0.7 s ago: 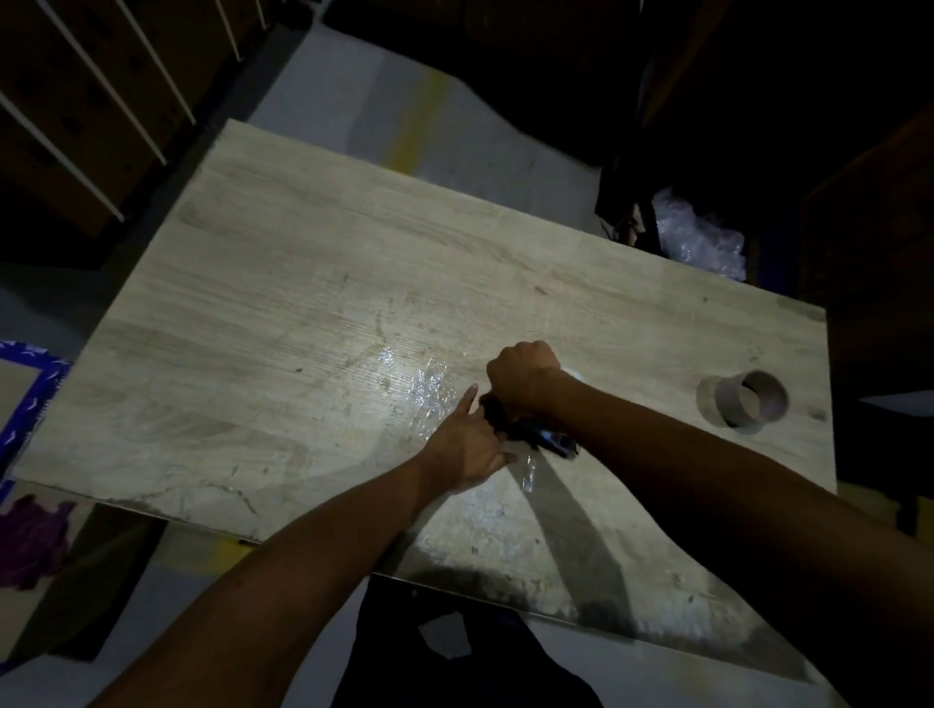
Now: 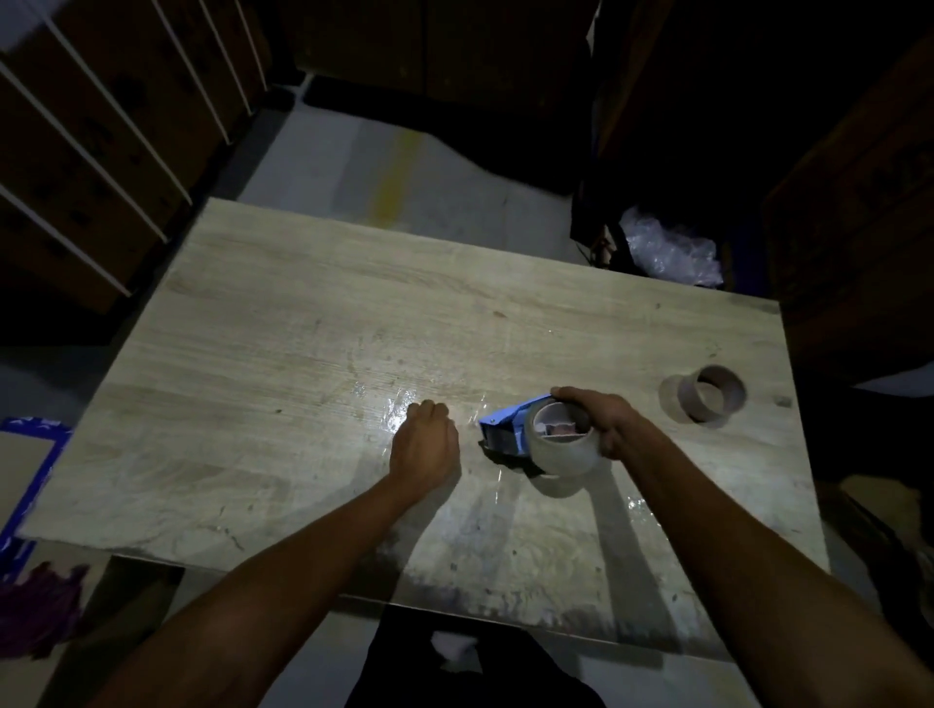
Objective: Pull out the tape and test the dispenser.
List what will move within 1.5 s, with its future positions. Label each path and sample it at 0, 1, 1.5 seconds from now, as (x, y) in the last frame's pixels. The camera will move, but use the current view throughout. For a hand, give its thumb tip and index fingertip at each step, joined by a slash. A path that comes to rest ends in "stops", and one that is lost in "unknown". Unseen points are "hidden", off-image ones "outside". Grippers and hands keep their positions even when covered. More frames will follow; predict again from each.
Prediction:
blue tape dispenser with clear tape roll: (543, 435) (528, 430) (521, 435)
left hand: (447, 419)/(444, 426) (516, 434)/(498, 442) (501, 439)/(489, 437)
right hand: (548, 399)/(553, 412) (561, 423)/(550, 432) (563, 430)/(547, 443)

